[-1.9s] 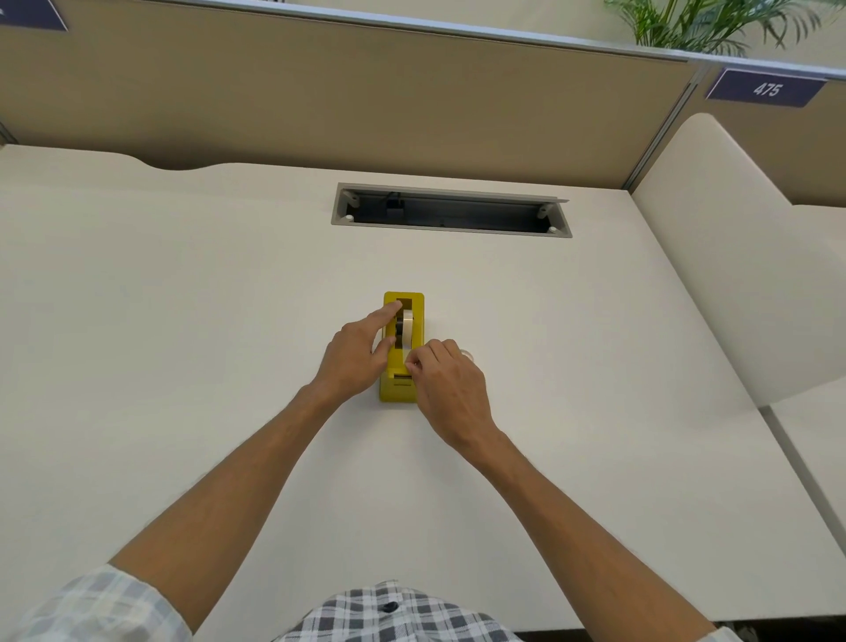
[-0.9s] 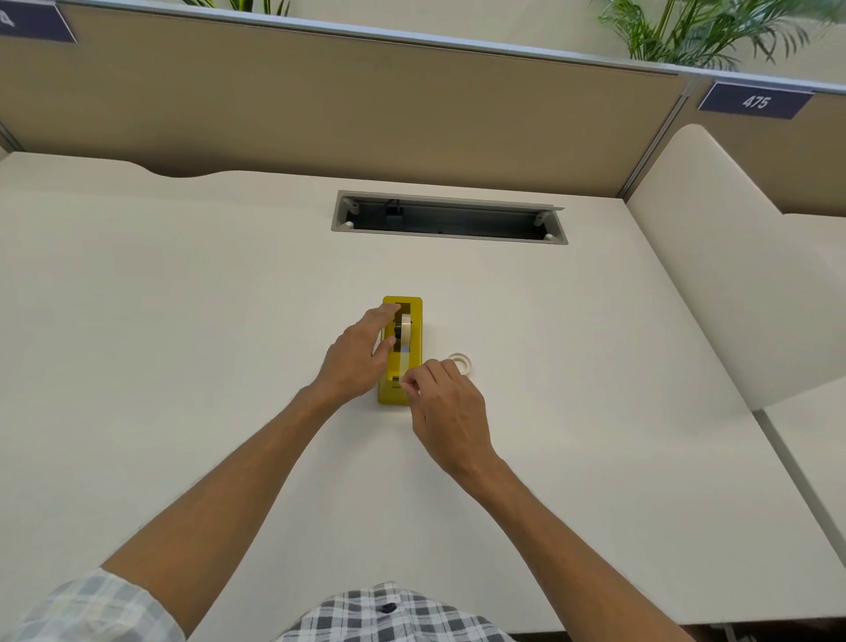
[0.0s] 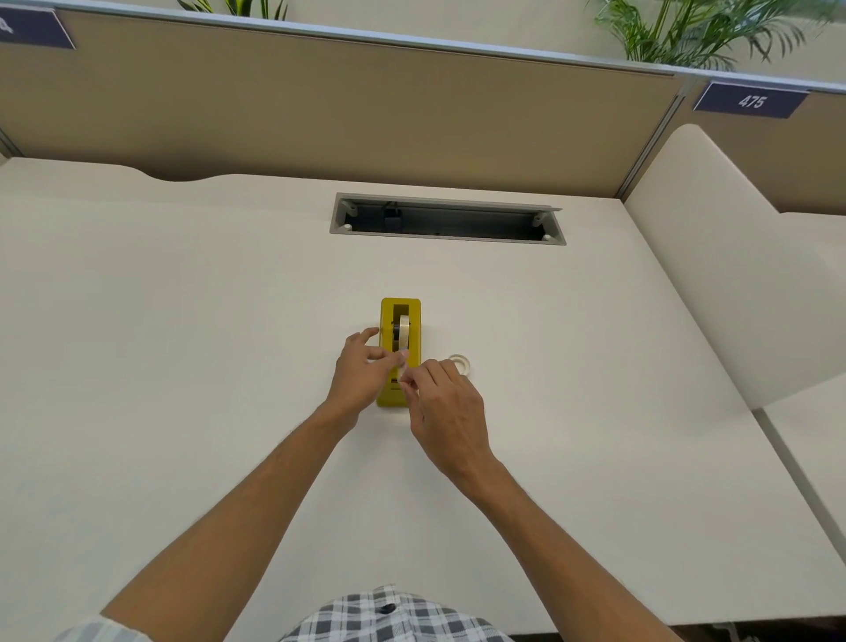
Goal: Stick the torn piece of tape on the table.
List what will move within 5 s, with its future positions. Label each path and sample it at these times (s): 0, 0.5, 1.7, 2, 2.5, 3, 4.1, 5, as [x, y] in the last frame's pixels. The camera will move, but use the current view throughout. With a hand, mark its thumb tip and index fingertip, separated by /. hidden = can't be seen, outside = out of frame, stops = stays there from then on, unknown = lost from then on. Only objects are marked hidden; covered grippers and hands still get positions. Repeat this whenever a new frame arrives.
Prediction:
left hand: [407, 347]/[382, 329] [405, 339]/[402, 346] [403, 344]/[407, 316] [401, 348]/[404, 317] [406, 343]/[403, 316] [407, 345]/[396, 301] [411, 332]/[401, 311] [408, 350]/[403, 316]
right hand: [411, 381]/[411, 380] [410, 380]/[410, 381] [423, 320]/[421, 321] [417, 302]/[415, 299] [417, 290]/[416, 289] [416, 291]/[415, 291] [408, 288]/[409, 287] [402, 303]/[405, 301]

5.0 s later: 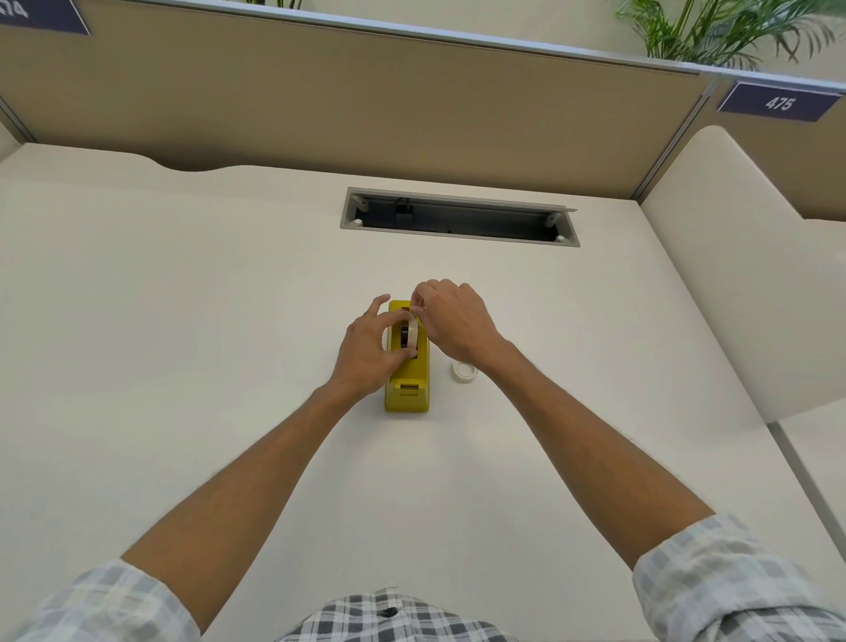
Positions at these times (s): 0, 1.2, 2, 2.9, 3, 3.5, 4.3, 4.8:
right hand: [412, 303]/[415, 300] [416, 310]/[418, 303] [413, 308]/[416, 308] [417, 313]/[417, 318] [417, 313]/[418, 318] [419, 320]/[415, 319] [418, 335]/[414, 323] [410, 339]/[418, 311]

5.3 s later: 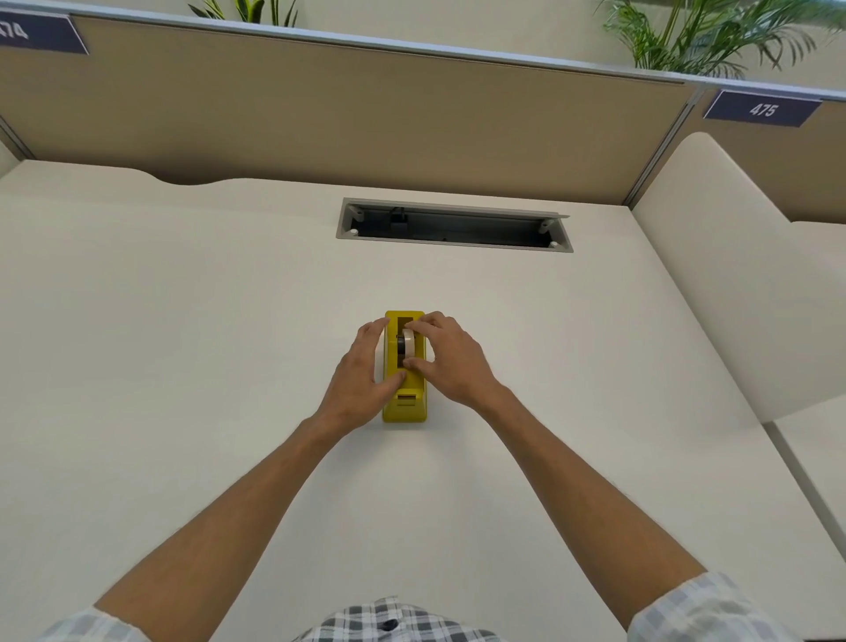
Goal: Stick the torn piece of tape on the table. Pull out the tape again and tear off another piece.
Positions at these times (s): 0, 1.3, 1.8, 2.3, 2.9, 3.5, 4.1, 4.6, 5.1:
tape roll with black hub: [408, 344] [407, 333] [414, 349] [425, 368] [425, 361] [413, 336] [407, 334] [406, 333] [405, 342]
left hand: [405, 370]/[389, 321] [403, 367]/[388, 324] [410, 366]/[413, 335] [420, 381]/[436, 355] [418, 367]/[426, 349] [397, 362]/[389, 331] stops
right hand: [405, 357]/[409, 323] [403, 343]/[410, 316] [404, 362]/[418, 345] [432, 375]/[432, 358] [429, 369]/[429, 356] [407, 342]/[412, 336] [399, 338]/[406, 335] [400, 335]/[410, 344] [398, 348]/[411, 337]

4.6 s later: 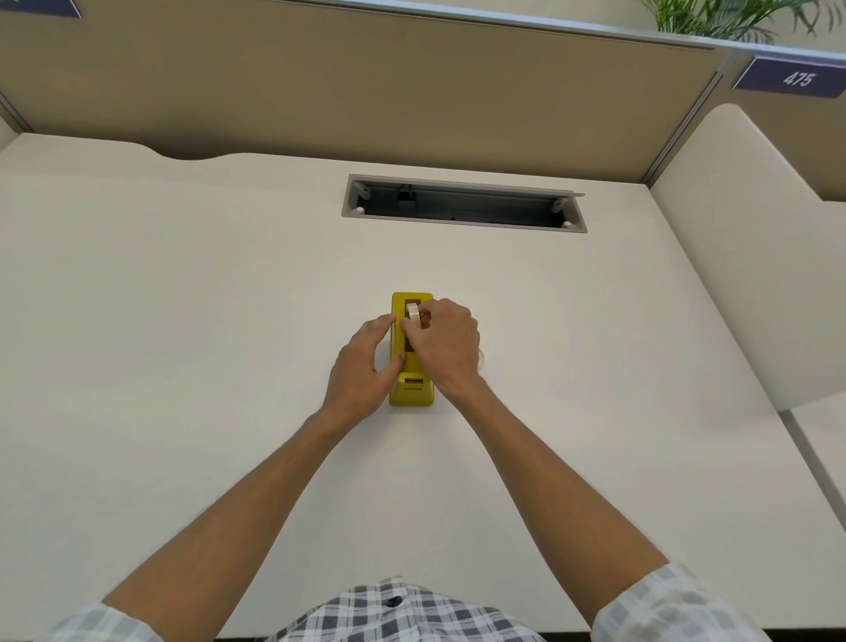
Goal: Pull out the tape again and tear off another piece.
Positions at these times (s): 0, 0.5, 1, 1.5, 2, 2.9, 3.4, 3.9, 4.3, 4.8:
left hand: [401, 351]/[392, 314] [403, 348]/[394, 311] [414, 338]/[407, 302] [414, 330]/[414, 310] [411, 339]/[417, 313] [417, 323]/[412, 296] [419, 327]/[416, 301] [418, 331]/[417, 301] [416, 337]/[416, 311] [419, 334]/[418, 310]
right hand: [407, 317]/[418, 326] [405, 330]/[418, 319] [420, 355]/[417, 337] [423, 343]/[420, 333] [421, 335]/[419, 326] stops

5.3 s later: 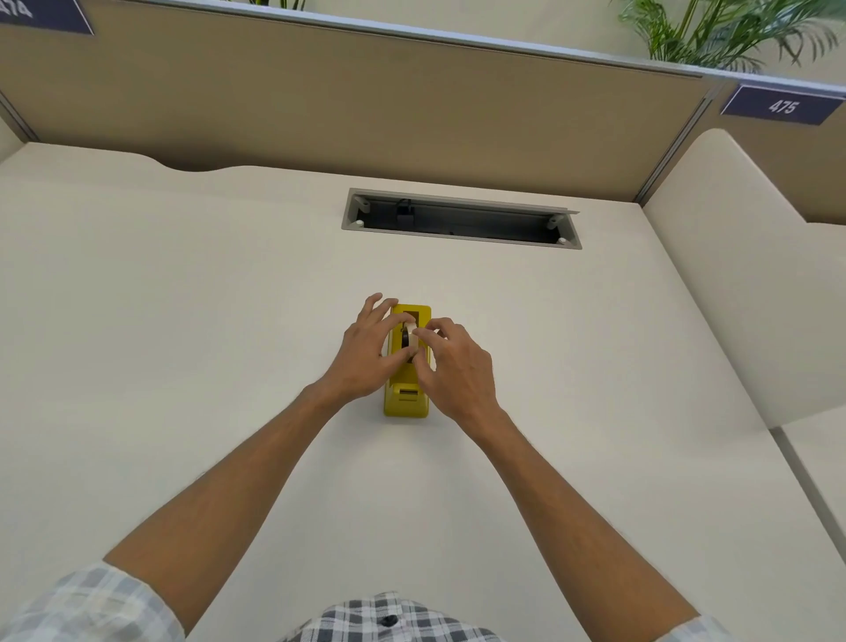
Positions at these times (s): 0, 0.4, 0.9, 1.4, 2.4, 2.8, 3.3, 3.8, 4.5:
left hand: [415, 341]/[413, 318] [416, 338]/[410, 308] [419, 342]/[419, 318] [417, 346]/[418, 318] [395, 360]/[409, 312] [397, 360]/[407, 310] stops
right hand: [420, 343]/[417, 336] [420, 341]/[419, 337] [416, 331]/[415, 322] [419, 328]/[413, 333] [418, 335]/[417, 340] [417, 349]/[416, 353] [414, 355]/[417, 362] [421, 371]/[421, 378] [416, 393]/[417, 397]

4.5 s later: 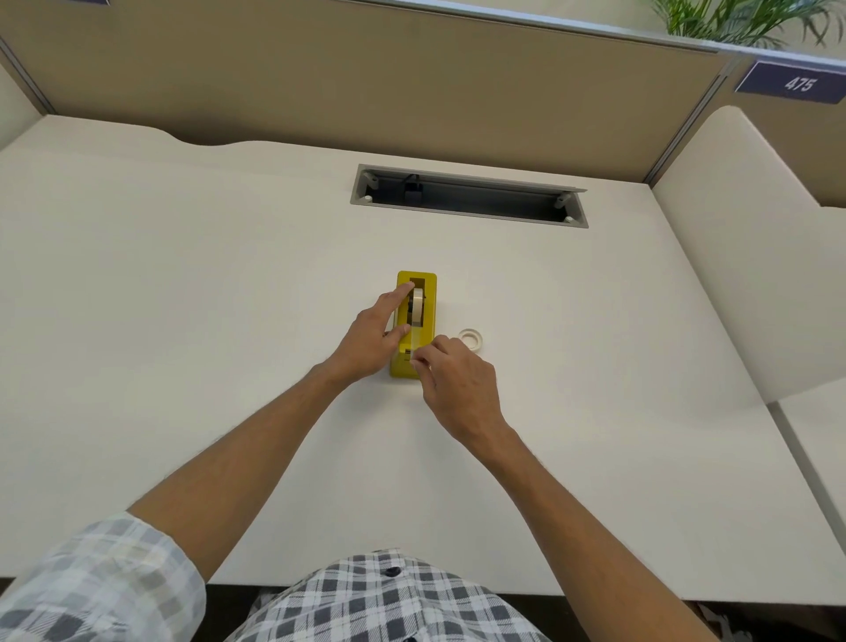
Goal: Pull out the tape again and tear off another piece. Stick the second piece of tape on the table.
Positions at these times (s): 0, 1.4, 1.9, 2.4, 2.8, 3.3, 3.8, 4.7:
left hand: [408, 325]/[409, 283] [420, 322]/[424, 333] [395, 329]/[399, 329] [394, 351]/[400, 338] [406, 356]/[407, 339] [408, 355]/[406, 340] [409, 362]/[404, 343] [413, 361]/[405, 344]
right hand: [420, 355]/[421, 360] [423, 355]/[423, 352] [419, 358]/[419, 360] [417, 367]/[418, 368] [417, 367]/[420, 368] [417, 380]/[415, 365] [417, 362]/[430, 343] [419, 358]/[426, 344]

